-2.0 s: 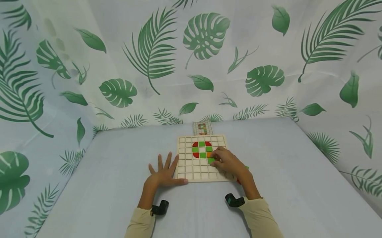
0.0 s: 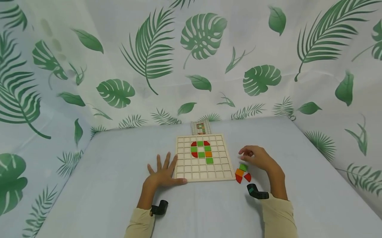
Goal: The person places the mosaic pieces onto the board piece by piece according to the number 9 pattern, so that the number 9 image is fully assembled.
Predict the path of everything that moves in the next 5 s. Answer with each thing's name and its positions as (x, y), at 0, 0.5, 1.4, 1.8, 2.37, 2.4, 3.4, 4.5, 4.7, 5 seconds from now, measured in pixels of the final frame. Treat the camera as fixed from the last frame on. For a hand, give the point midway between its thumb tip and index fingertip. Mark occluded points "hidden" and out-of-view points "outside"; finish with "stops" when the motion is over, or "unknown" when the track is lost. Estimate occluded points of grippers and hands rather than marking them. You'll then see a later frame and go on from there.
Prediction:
green square tile: (243, 168) (243, 167) (244, 164) (243, 162) (239, 157) (238, 156) (216, 164) (211, 168) stops
right hand: (246, 156) (247, 164) (249, 165) (249, 163) (244, 158) (244, 157) (221, 164) stops

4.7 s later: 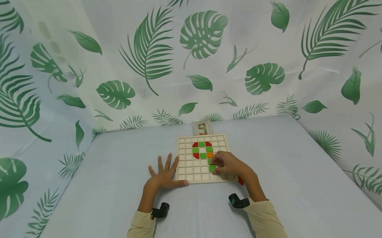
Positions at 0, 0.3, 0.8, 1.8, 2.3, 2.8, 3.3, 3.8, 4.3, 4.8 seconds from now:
red quarter-circle tile: (251, 179) (251, 179) (251, 179) (251, 179) (251, 177) (250, 175) (250, 171) (251, 169) stops
right hand: (218, 168) (220, 166) (227, 163) (252, 173) (254, 177) (254, 176) (254, 173) (254, 172) stops

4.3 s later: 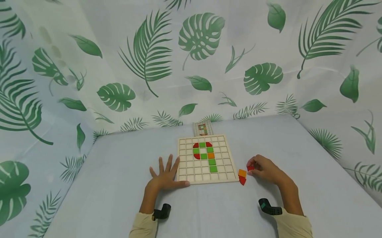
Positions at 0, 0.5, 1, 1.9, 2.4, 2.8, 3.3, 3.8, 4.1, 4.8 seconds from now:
red quarter-circle tile: (251, 167) (251, 167) (246, 166) (223, 169) (218, 173) (215, 175) stops
right hand: (253, 170) (254, 169) (249, 166) (227, 171) (222, 174) (219, 176) (218, 176) (219, 175) (229, 170) (243, 168)

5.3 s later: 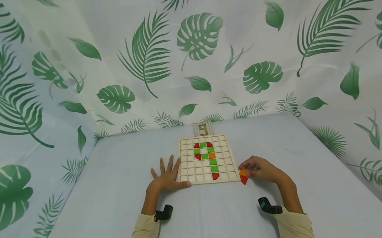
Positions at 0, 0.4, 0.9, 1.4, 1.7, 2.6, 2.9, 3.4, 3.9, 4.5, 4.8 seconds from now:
orange square tile: (244, 173) (245, 170) (245, 169) (240, 166) (234, 165) (210, 175) (208, 177) stops
right hand: (249, 171) (251, 170) (250, 169) (244, 165) (238, 166) (215, 176) (213, 177) (213, 178) (213, 178) (213, 177) (219, 172)

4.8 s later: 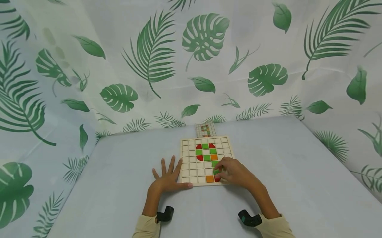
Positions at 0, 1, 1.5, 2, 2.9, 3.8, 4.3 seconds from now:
red quarter-circle tile: hidden (246, 181) (246, 175) (244, 172) (219, 173) (203, 179) (203, 179)
right hand: (222, 174) (252, 182) (253, 178) (251, 175) (225, 175) (209, 180) (209, 180)

